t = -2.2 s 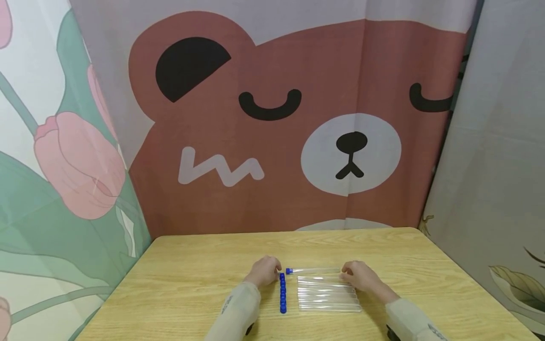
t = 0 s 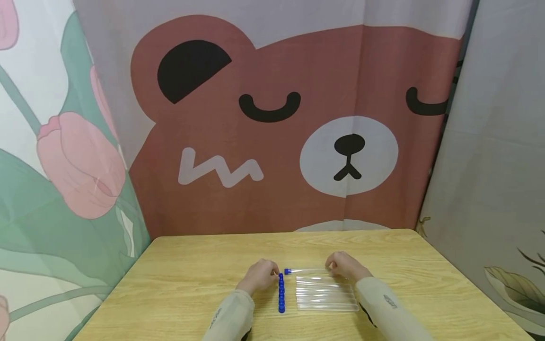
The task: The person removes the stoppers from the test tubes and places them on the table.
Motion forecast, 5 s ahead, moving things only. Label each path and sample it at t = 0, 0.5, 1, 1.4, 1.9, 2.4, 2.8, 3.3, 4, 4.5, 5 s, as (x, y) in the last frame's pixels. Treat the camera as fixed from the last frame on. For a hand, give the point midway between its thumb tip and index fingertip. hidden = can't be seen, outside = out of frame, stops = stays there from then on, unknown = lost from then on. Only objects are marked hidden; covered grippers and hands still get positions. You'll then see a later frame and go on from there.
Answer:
blue stopper: (287, 272) (287, 271) (286, 269) (283, 268) (280, 268) (285, 264) stops
left hand: (281, 278) (281, 279) (281, 278) (280, 278) (278, 278) (276, 278) (282, 270) stops

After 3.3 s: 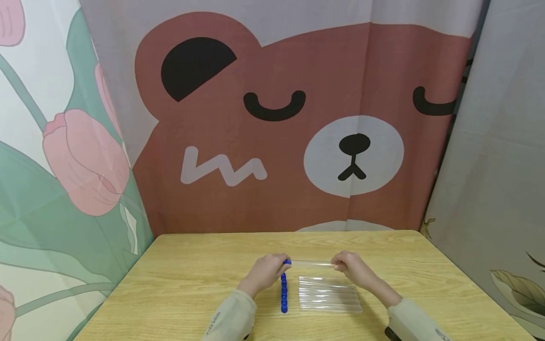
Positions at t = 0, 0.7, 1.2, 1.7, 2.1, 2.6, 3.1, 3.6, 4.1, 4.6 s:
clear test tube: (316, 263) (315, 263) (314, 265) (315, 265) (317, 264) (320, 263) (323, 264) (324, 267) (324, 270) (324, 273)
blue stopper: (288, 261) (288, 260) (286, 263) (287, 264) (286, 264) (284, 268) (285, 269) stops
left hand: (292, 267) (288, 265) (288, 267) (289, 268) (287, 269) (286, 272) (288, 273) stops
right hand: (335, 266) (335, 267) (335, 269) (336, 268) (340, 268) (340, 267) (344, 267) (343, 269) (342, 269) (344, 273)

